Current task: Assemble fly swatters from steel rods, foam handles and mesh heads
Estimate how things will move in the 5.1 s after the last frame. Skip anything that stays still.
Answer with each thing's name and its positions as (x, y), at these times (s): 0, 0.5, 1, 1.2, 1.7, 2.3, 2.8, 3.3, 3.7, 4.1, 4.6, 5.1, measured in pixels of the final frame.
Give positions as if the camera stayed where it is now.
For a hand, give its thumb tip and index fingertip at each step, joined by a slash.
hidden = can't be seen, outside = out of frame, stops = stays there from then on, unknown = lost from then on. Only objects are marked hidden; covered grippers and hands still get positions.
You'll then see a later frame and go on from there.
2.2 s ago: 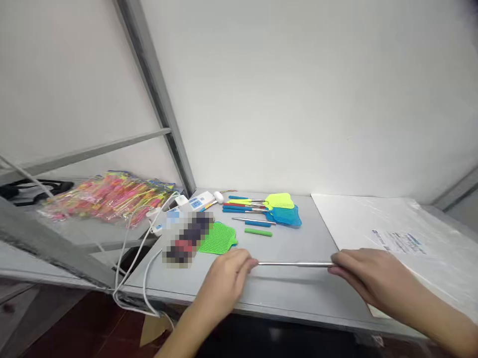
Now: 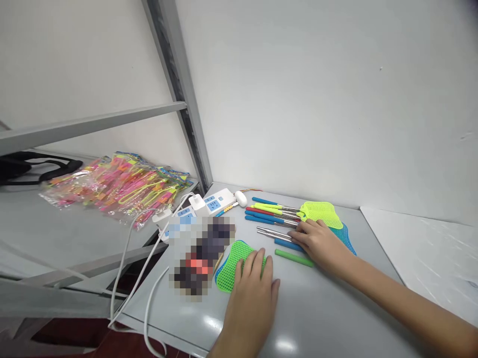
telescopic steel rod: (282, 235) (305, 260) stops
blue foam handle: (259, 220) (259, 220) (292, 225) (325, 254) outside outside (303, 272) (297, 258) (296, 262) (299, 270) (303, 281) (303, 281)
telescopic steel rod: (282, 225) (283, 224) hidden hidden hidden (471, 320) (373, 312) (365, 309) (363, 299) (367, 292) (361, 293) (358, 294)
blue mesh swatter head: (340, 239) (340, 232) (397, 250) (466, 283) outside outside outside outside outside outside outside outside
left hand: (274, 279)/(274, 259) (302, 278)/(298, 251) (302, 241)/(296, 216) (334, 261)/(321, 259) outside (308, 352)/(311, 351) (296, 281)/(300, 283) (288, 257)/(294, 246) (308, 268)/(305, 239) (323, 287)/(325, 259) (285, 298)/(278, 253) (285, 300)/(271, 261)
right hand: (296, 237)/(290, 238) (292, 223)/(292, 223) (327, 233)/(324, 236) (359, 263)/(348, 264) outside outside (393, 320)/(389, 318) (383, 312)/(378, 308) (382, 306)/(375, 301) (380, 297)/(375, 293) (376, 300)/(371, 296) (375, 304)/(375, 301)

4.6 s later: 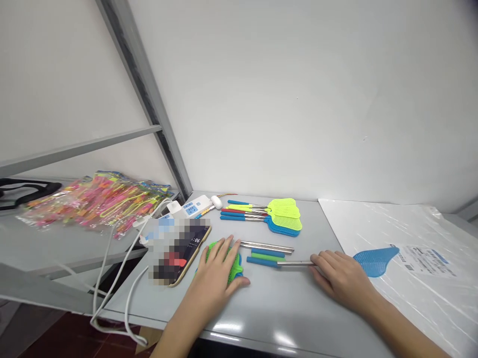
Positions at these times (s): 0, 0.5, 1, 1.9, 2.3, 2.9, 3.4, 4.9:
telescopic steel rod: (306, 264) (303, 264) (304, 280) (231, 299) (227, 309) (254, 330) (213, 312) (153, 310)
blue mesh swatter head: (374, 261) (379, 273) (411, 282) (340, 317) (348, 330) (364, 300) outside (196, 267)
left hand: (248, 277)/(243, 242) (246, 276)/(237, 249) (295, 289)/(285, 296) (287, 299)/(280, 307) (289, 310)/(290, 323) (307, 309)/(302, 318) (263, 286)/(259, 301) (116, 292)/(129, 302)
right hand: (314, 266)/(313, 265) (312, 268)/(314, 267) (334, 282)/(318, 263) (333, 294)/(337, 297) (370, 306)/(356, 310) (374, 264)/(361, 234) outside (244, 264)/(233, 263)

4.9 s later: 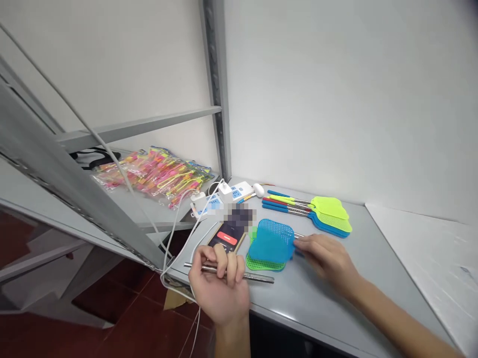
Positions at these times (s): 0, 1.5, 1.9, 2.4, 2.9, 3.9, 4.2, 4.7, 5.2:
telescopic steel rod: (232, 273) (267, 268) (308, 225) (312, 234) stops
blue mesh swatter head: (273, 243) (260, 240) stops
yellow foam handle: (281, 199) (281, 199) (281, 199) (281, 199) (280, 198) (321, 240) (371, 268) (366, 305) outside
telescopic steel rod: (300, 204) (300, 204) (300, 204) (300, 204) (303, 202) (361, 245) (418, 283) (416, 315) (414, 352)
yellow mesh swatter head: (330, 213) (330, 213) (330, 213) (330, 213) (327, 207) (443, 254) outside outside outside
left hand: (201, 250)/(213, 261) (242, 255)/(266, 273) (263, 241)/(268, 233) (285, 259)/(292, 250) (279, 254)/(286, 246) (304, 250)/(304, 228) (411, 278)/(401, 279) (399, 333)/(363, 320) outside
right hand: (303, 251)/(293, 248) (298, 272)/(293, 273) (328, 231)/(321, 233) (327, 230)/(322, 237) (319, 215)/(316, 219) (373, 250)/(366, 248) (422, 289)/(425, 298) (441, 344)/(438, 354) (445, 351)/(440, 344)

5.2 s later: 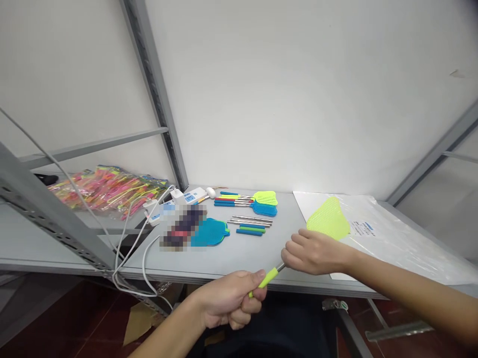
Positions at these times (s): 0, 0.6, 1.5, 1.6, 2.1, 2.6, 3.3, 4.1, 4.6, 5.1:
yellow foam handle: (264, 281) (256, 241) (254, 236) (255, 236) (251, 233) stops
telescopic steel rod: (284, 265) (314, 221) (292, 248) (291, 251) (279, 251) (259, 261) (217, 288) (178, 281) hidden hidden
yellow mesh swatter head: (328, 221) (366, 223) (351, 241) (350, 243) (340, 260) (306, 252) (287, 259) (218, 230) (206, 234) (206, 233)
left hand: (264, 266)/(254, 295) (258, 241)/(258, 245) (250, 237)/(253, 238) (251, 235)/(254, 238) (277, 262)/(280, 248) (267, 265)/(270, 256) (260, 271)/(261, 282) (206, 266)/(197, 279) unknown
right hand: (289, 254)/(292, 254) (324, 223)/(325, 227) (305, 249)/(305, 249) (303, 251)/(302, 249) (289, 257)/(285, 259) (288, 270)/(285, 241) (283, 258)/(270, 258) (226, 236)/(211, 237) (223, 232)/(213, 235) (251, 231)/(244, 227)

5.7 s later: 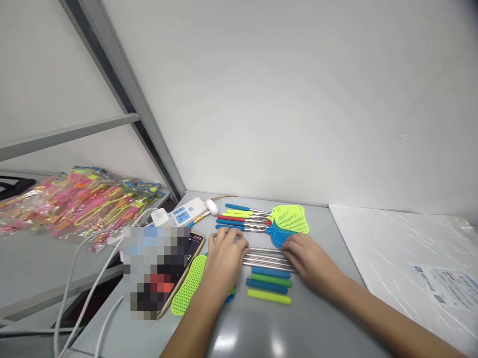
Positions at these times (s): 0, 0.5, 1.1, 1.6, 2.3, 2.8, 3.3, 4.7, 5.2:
blue foam handle: (230, 225) (230, 225) (252, 226) (288, 329) (143, 325) (281, 293) (275, 308) (270, 304) (270, 304)
telescopic steel rod: (255, 228) (257, 228) (283, 231) (334, 346) outside outside outside outside outside
blue mesh swatter head: (283, 235) (306, 233) (342, 230) outside hidden outside outside (409, 322) (303, 274)
left hand: (248, 246)/(249, 252) (311, 329)/(292, 260) (298, 292)/(287, 255) (312, 353)/(301, 347) outside (278, 326)/(274, 316) (263, 328)/(277, 319) outside outside
right hand: (286, 252)/(282, 253) (266, 228)/(267, 227) (292, 232)/(296, 238) outside outside outside outside outside (334, 336)/(304, 319)

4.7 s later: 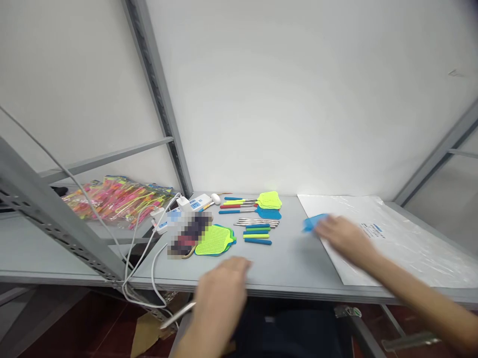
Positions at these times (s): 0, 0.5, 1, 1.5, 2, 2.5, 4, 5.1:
telescopic steel rod: (196, 303) (234, 278) (226, 268) (203, 273) (217, 257) (275, 252) (260, 218) (260, 218)
blue mesh swatter head: (317, 223) (275, 222) (232, 230) (218, 248) (218, 244) (220, 236) stops
blue fly swatter: (250, 211) (250, 211) (250, 211) (250, 211) (250, 211) (250, 211) (248, 205) (322, 278)
left hand: (237, 266)/(244, 269) (269, 273)/(262, 281) (253, 261)/(247, 271) (224, 261)/(223, 281) (241, 255)/(239, 267) (260, 236)/(267, 243) (243, 251)/(232, 233) (280, 284)/(272, 292)
right hand: (332, 234)/(324, 240) (286, 234)/(272, 229) (235, 234)/(226, 233) (225, 237)/(218, 241) (240, 239)/(218, 238) (274, 242)/(275, 241) (252, 204)/(255, 209) (299, 282)/(305, 283)

